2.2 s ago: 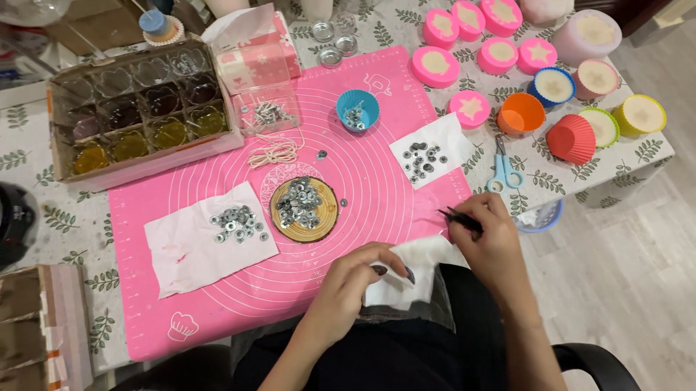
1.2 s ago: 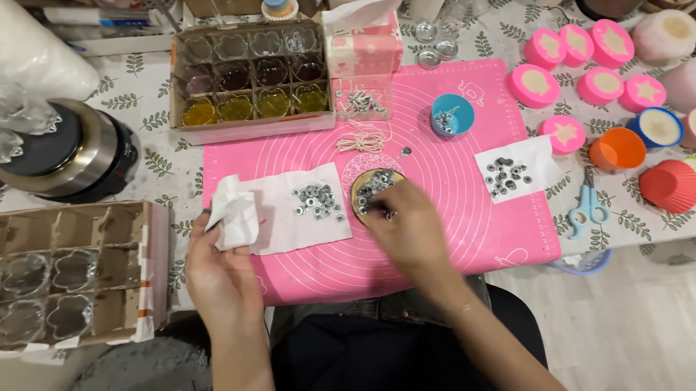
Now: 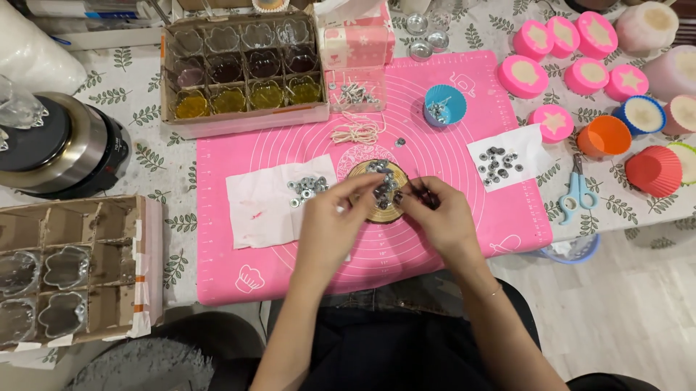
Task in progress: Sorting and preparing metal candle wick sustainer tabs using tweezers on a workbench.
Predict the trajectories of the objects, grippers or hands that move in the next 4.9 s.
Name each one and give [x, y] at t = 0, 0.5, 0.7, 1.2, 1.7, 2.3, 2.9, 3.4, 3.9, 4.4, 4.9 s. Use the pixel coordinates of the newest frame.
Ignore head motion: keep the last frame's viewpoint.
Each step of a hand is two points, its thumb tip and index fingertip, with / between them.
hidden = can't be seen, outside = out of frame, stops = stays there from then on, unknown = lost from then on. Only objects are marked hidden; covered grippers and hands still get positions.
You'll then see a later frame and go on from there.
black curved tweezers: [424, 197] [432, 190] [438, 192] [445, 206] [525, 133] [524, 146] [475, 161] [496, 156] [474, 163] [471, 160] [414, 146]
crumpled white tissue: [346, 255] [363, 255] [367, 255] [369, 255] [315, 234] [327, 230] [319, 234] [334, 232] [330, 237] [320, 237] [317, 237]
small white napkin with dark metal wick tabs: [508, 157] [508, 157] [508, 157] [508, 157] [508, 157] [508, 157] [513, 153] [520, 152] [517, 154] [512, 156] [442, 192]
left hand: [374, 195]/[382, 174] [402, 213]/[408, 184] [401, 216]/[405, 188] [398, 212]/[403, 188] [280, 172]/[310, 156] [301, 177]/[320, 165] [291, 176]/[307, 163] [308, 177]/[320, 165] [310, 179]/[313, 164] [297, 177]/[302, 166] [296, 178]/[300, 164]
right hand: [403, 200]/[404, 193] [418, 197]/[405, 201] [421, 200]/[408, 205] [419, 205]/[410, 200] [503, 128]/[504, 128] [515, 154]/[524, 148] [482, 172]/[492, 167] [505, 168]/[508, 158] [475, 171]/[486, 164] [477, 174]/[489, 172] [411, 157]/[415, 143]

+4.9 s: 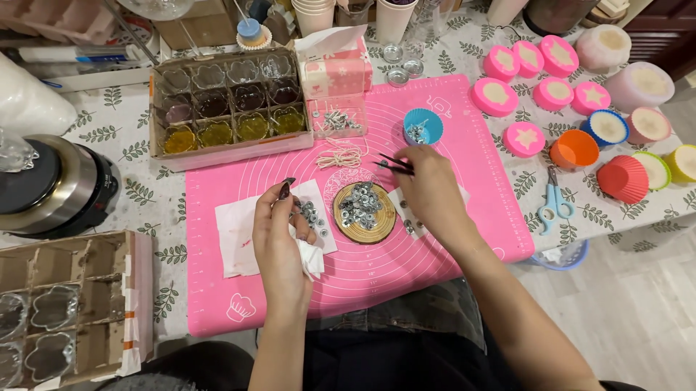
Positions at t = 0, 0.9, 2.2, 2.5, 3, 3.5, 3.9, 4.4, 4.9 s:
black curved tweezers: [397, 165] [391, 166] [403, 166] [388, 157] [379, 153] [400, 137] [392, 171] [373, 168] [319, 204]
crumpled white tissue: [309, 256] [325, 261] [325, 260] [323, 261] [298, 262] [274, 259] [294, 257] [289, 260] [271, 257]
small white napkin with dark metal wick tabs: [426, 206] [423, 197] [416, 193] stops
left hand: [286, 200]/[290, 186] [310, 203]/[310, 190] [308, 202]/[306, 188] [306, 201]/[304, 188] [274, 202]/[272, 188] [243, 205]/[243, 192] [267, 200]/[270, 189] [260, 202]/[264, 191] [241, 202]/[247, 191]
right hand: [395, 175]/[398, 162] [395, 172]/[391, 162] [413, 172]/[407, 161] [394, 167]/[391, 156] [384, 162]/[385, 153] [400, 149]/[400, 137] [406, 181]/[394, 163] [398, 177]/[376, 163] [333, 208]/[325, 200]

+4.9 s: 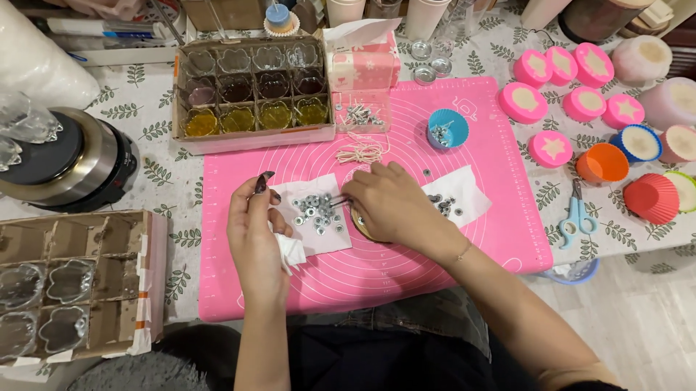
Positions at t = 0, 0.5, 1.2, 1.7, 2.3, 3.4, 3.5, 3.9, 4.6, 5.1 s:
black curved tweezers: [340, 200] [433, 192] [407, 208] [406, 208] [436, 221] [422, 222] [421, 225] [434, 233] [404, 222] [412, 222]
crumpled white tissue: [290, 250] [316, 239] [350, 225] [356, 238] [365, 256] [394, 207] [395, 213] [367, 216] [368, 263] [371, 260]
left hand: [264, 192]/[270, 181] [334, 205]/[326, 172] [363, 217]/[354, 172] [361, 212]/[356, 177] [390, 211]/[383, 168] [366, 210]/[377, 186] [369, 208]/[381, 188] [349, 216]/[367, 183] [365, 214]/[381, 198] [374, 215]/[388, 200]
right hand: [355, 204]/[347, 196] [438, 201]/[431, 187] [421, 221]/[414, 202] [417, 220]/[410, 200] [437, 211]/[426, 207] [428, 232]/[426, 215] [426, 234]/[423, 218] [435, 228]/[425, 220] [417, 240]/[407, 225] [420, 235]/[419, 216]

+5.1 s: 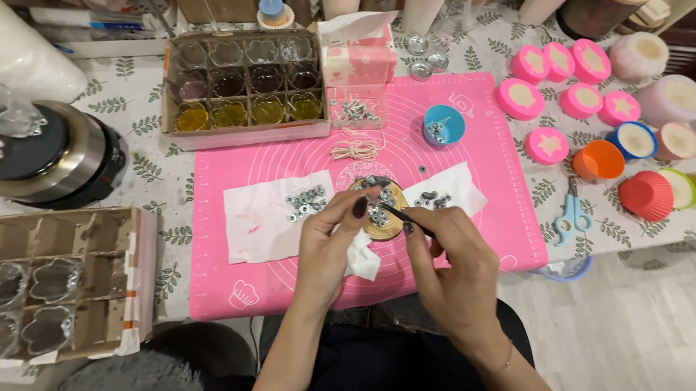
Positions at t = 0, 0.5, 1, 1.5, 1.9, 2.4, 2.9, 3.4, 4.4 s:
black curved tweezers: [403, 217] [405, 213] [408, 224] [391, 221] [443, 213] [388, 218] [427, 225] [415, 224] [413, 223]
crumpled white tissue: [362, 256] [325, 234] [289, 213] [383, 187] [276, 168] [305, 233] [354, 243] [360, 241] [364, 242]
left hand: [364, 209]/[379, 194] [308, 203]/[310, 186] [251, 183]/[282, 171] [356, 207]/[371, 190] [269, 188]/[260, 158] [306, 192]/[302, 192] [379, 233]/[381, 188] [385, 232]/[375, 188] [386, 228]/[363, 188]
right hand: [412, 230]/[410, 210] [414, 227]/[407, 215] [400, 234]/[399, 212] [398, 233]/[403, 218] [426, 223]/[423, 207] [385, 228]/[390, 215] [420, 229]/[422, 201] [430, 233]/[426, 220] [425, 234]/[422, 221]

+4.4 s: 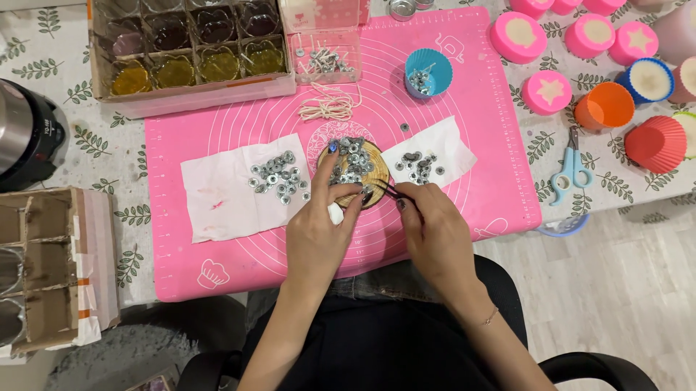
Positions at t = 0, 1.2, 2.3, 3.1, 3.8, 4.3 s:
crumpled white tissue: [335, 214] [295, 214] [307, 219] [331, 219] [333, 220] [339, 222]
left hand: [360, 197]/[330, 153] [311, 194]/[297, 164] [338, 211]/[308, 156] [361, 206]/[329, 157] [363, 209]/[331, 157] [366, 215]/[338, 157]
right hand: [403, 203]/[401, 188] [391, 206]/[385, 191] [392, 207]/[391, 189] [405, 204]/[400, 190] [404, 206]/[397, 192] [408, 208]/[404, 192]

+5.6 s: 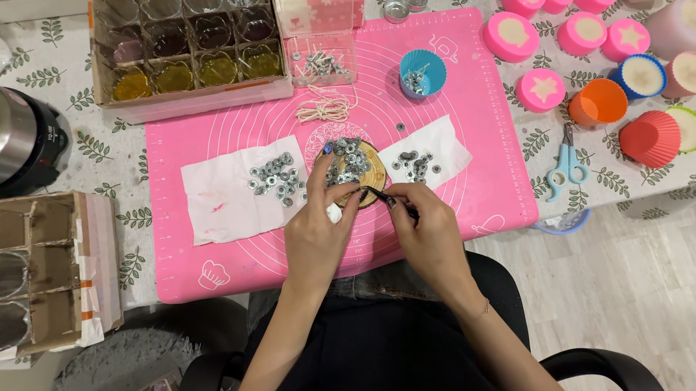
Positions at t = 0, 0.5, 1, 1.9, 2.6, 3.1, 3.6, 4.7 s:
black curved tweezers: [389, 200] [383, 199] [381, 200] [418, 199] [466, 165] [479, 164] [393, 194] [398, 204]
crumpled white tissue: [334, 213] [335, 217] [343, 218] [339, 218] [334, 215] [313, 209] [325, 210] [321, 219]
small round metal wick tab: [362, 190] [362, 194] [362, 195] [399, 169] [438, 153] stops
left hand: [358, 194]/[327, 156] [358, 200]/[323, 161] [357, 203]/[338, 163] [357, 200]/[333, 162] [353, 197]/[327, 160] [337, 190]/[309, 155] [344, 193]/[324, 160] [346, 193]/[359, 189]
right hand: [394, 202]/[391, 190] [397, 207]/[393, 197] [396, 210]/[393, 195] [423, 200]/[415, 189] [474, 172]/[472, 162] [481, 176]/[482, 163] [400, 202]/[399, 190] [403, 210]/[406, 198]

